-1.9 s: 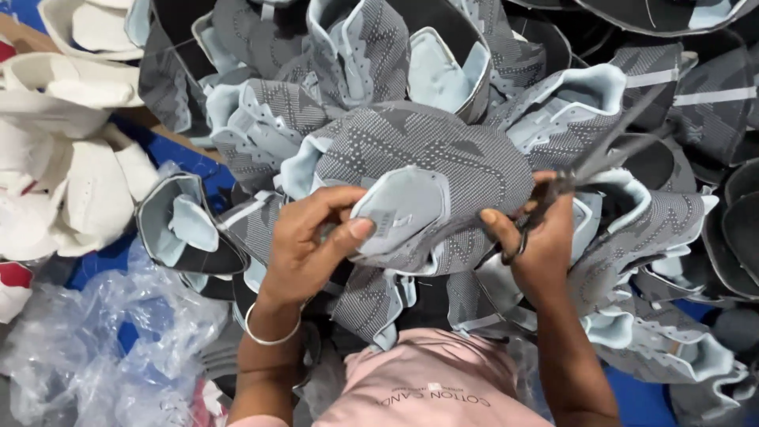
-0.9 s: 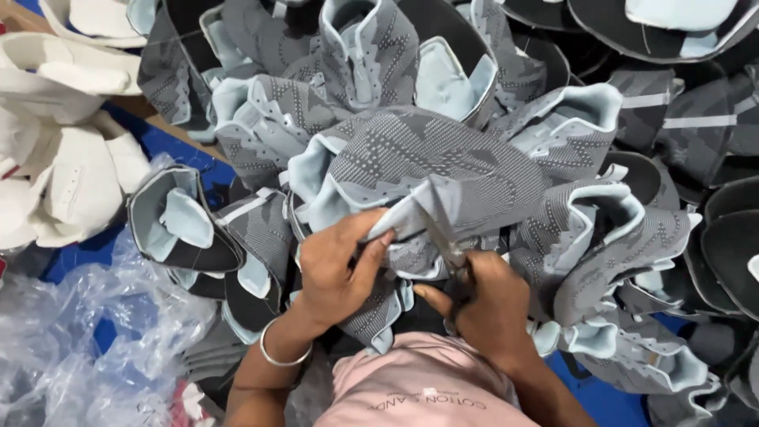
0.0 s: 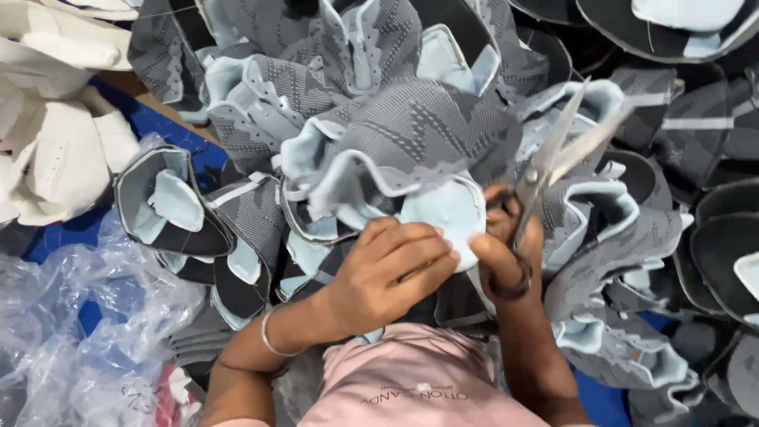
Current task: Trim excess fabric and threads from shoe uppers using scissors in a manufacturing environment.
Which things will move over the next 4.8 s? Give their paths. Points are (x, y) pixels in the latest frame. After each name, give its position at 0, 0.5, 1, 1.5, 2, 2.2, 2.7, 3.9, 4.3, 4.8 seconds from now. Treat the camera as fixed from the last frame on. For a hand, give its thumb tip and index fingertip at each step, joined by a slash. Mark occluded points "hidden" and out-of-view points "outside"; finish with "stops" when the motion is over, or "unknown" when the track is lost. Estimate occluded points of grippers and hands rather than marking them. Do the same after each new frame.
metal scissors with black handles: (530, 180) (499, 180) (513, 173) (472, 246) (483, 250) (498, 259) (508, 251) (473, 247) (479, 179) (481, 182)
grey knit shoe upper: (409, 154) (392, 171) (421, 135) (443, 145) (446, 142) (448, 144) (452, 134) (445, 135) (435, 138) (441, 141)
left hand: (428, 262)/(445, 244) (392, 241)/(360, 219) (376, 174)/(341, 143) (406, 224)/(410, 193) (398, 211)/(414, 202) (396, 208)/(416, 201) (397, 209)/(417, 206) (394, 223)/(396, 189) (403, 226)/(404, 187) (315, 168)/(305, 154)
right hand: (486, 245)/(484, 196) (432, 226)/(437, 203) (459, 231)/(457, 192) (456, 282)/(486, 238) (482, 268)/(499, 244) (486, 279)/(513, 256) (481, 273)/(499, 259) (467, 263)/(486, 252) (437, 213)/(453, 199) (439, 214)/(448, 198)

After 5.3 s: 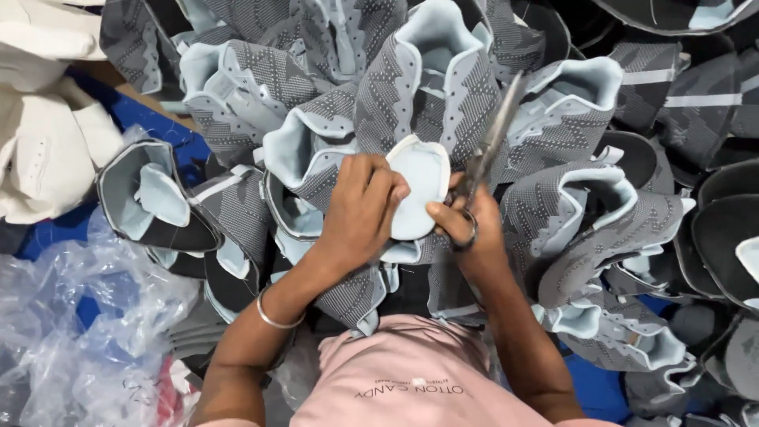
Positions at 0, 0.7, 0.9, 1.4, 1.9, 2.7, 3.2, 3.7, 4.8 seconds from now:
metal scissors with black handles: (477, 170) (452, 250) (460, 261) (467, 248) (473, 259) (463, 264) (490, 225) (483, 144) (456, 225)
grey knit shoe upper: (429, 125) (432, 119) (431, 120) (431, 120) (427, 119) (428, 124) (423, 108) (429, 116) (429, 120)
left hand: (404, 189)/(398, 180) (394, 182)/(386, 179) (399, 201)/(377, 161) (389, 199)/(385, 168) (388, 205)/(396, 185) (392, 206)/(396, 194) (359, 163)/(351, 138) (405, 193)/(409, 165) (401, 149)/(394, 144)
right hand: (435, 211)/(440, 191) (484, 291)/(450, 296) (506, 304)/(458, 305) (527, 270)/(470, 291) (493, 314)/(470, 296) (518, 285)/(468, 308) (465, 279)/(465, 255) (433, 186)/(453, 170) (472, 260)/(445, 261)

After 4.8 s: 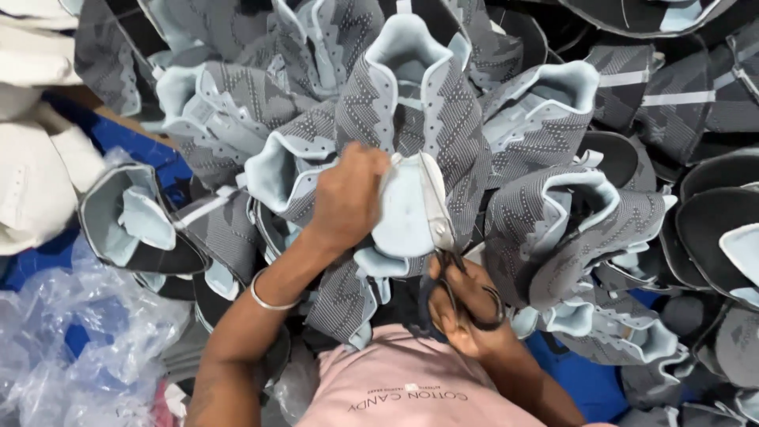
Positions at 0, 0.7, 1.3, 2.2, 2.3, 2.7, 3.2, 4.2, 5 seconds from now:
metal scissors with black handles: (442, 235) (540, 155) (527, 175) (498, 163) (551, 200) (485, 151) (498, 154) (432, 268) (471, 286)
grey knit shoe upper: (413, 133) (418, 140) (420, 183) (399, 159) (349, 142) (394, 160) (413, 163) (395, 158) (414, 167)
left hand: (385, 162)/(379, 157) (379, 199)/(365, 169) (400, 190)/(409, 129) (368, 219)/(344, 151) (348, 227)/(326, 169) (375, 247)/(385, 208) (325, 218)/(306, 185) (370, 216)/(376, 206) (424, 169)/(415, 169)
right hand: (459, 269)/(433, 271) (489, 205)/(495, 186) (451, 231)/(462, 173) (442, 222)/(457, 182) (455, 222)/(483, 198) (446, 211)/(435, 195) (449, 181)/(459, 159) (467, 305)/(421, 299) (485, 335)/(469, 327)

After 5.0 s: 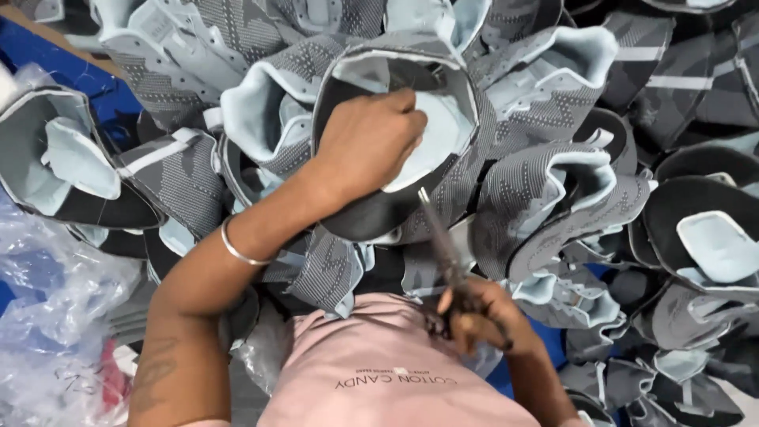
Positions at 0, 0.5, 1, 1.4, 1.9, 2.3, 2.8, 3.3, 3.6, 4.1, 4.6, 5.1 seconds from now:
metal scissors with black handles: (451, 267) (455, 228) (448, 214) (438, 213) (468, 221) (511, 135) (519, 121) (484, 101) (503, 99) (633, 70) (420, 78) (411, 130)
grey knit shoe upper: (401, 136) (395, 141) (397, 137) (411, 135) (411, 101) (386, 144) (378, 131) (386, 160) (391, 201) (248, 224) (220, 168) (205, 148)
left hand: (412, 139)/(402, 138) (416, 140)/(406, 127) (397, 147)/(385, 108) (269, 73)/(238, 31) (422, 156)/(419, 74) (400, 187)/(444, 141) (397, 181)/(363, 121) (377, 194)/(350, 115) (275, 109)/(244, 31) (321, 130)/(313, 65) (291, 91)/(285, 34) (288, 81)/(286, 42)
right hand: (464, 319)/(445, 308) (484, 260)/(442, 265) (463, 246)/(431, 244) (421, 246)/(416, 245) (450, 248)/(440, 239) (448, 163)/(476, 133) (444, 155)/(477, 127) (446, 140)/(446, 111) (466, 168)/(439, 132) (531, 102)/(557, 91) (381, 136)/(401, 114) (394, 152)/(423, 138)

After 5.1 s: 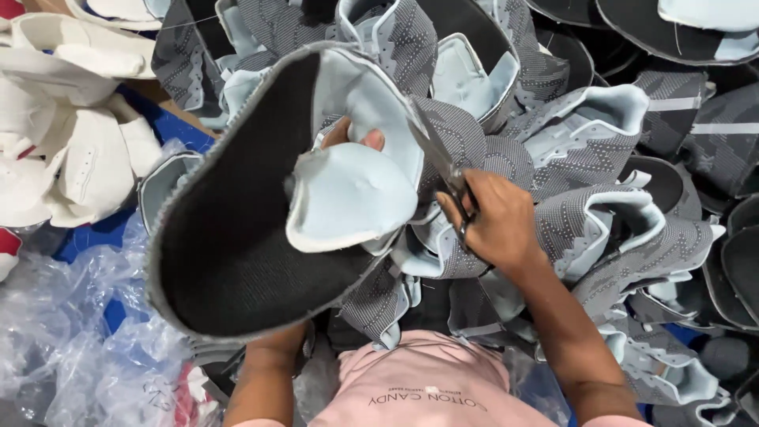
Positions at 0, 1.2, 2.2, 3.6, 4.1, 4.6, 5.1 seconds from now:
metal scissors with black handles: (454, 180) (494, 152) (503, 148) (495, 146) (490, 154) (487, 151) (487, 148)
grey knit shoe upper: (433, 142) (433, 142) (392, 200) (306, 221) (367, 237) stops
grey knit shoe upper: (385, 42) (385, 42) (385, 42) (385, 42) (385, 42) (406, 39) (289, 97)
left hand: (356, 145)/(356, 117) (550, 198)/(592, 148) (402, 96)/(377, 22) (326, 321)/(277, 276) (350, 200)/(333, 161) (410, 19)/(401, 15) (294, 138)/(290, 121)
right hand: (440, 198)/(465, 187) (474, 181)/(489, 180) (497, 167)/(499, 177) (472, 178)/(482, 174) (470, 181)/(483, 177) (467, 183)/(483, 175) (466, 182)/(475, 171)

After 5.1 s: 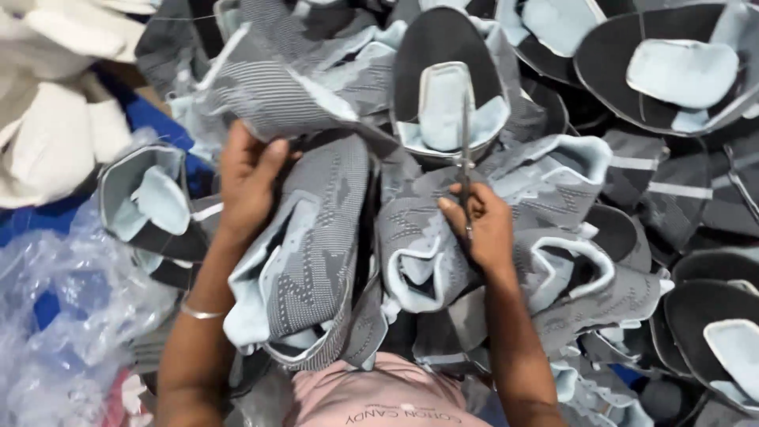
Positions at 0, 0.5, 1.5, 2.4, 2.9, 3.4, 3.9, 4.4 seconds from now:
metal scissors with black handles: (465, 172) (462, 199) (456, 230) (445, 191) (471, 190) (467, 190) (399, 171) (403, 171)
grey knit shoe upper: (279, 95) (274, 121) (388, 43) (381, 47) (388, 38) (323, 31) (282, 66) (293, 65)
left hand: (278, 137)/(275, 119) (283, 174)/(291, 156) outside/(339, 14) outside (431, 112)/(416, 1) (305, 90)/(291, 49) (271, 125)/(267, 106) (279, 128)/(280, 114)
right hand: (442, 202)/(452, 193) (454, 228)/(451, 228) (443, 270)/(463, 242) (443, 222)/(465, 204) (447, 222)/(458, 223) (444, 220)/(455, 218) (430, 165)/(400, 213) (421, 180)/(411, 206)

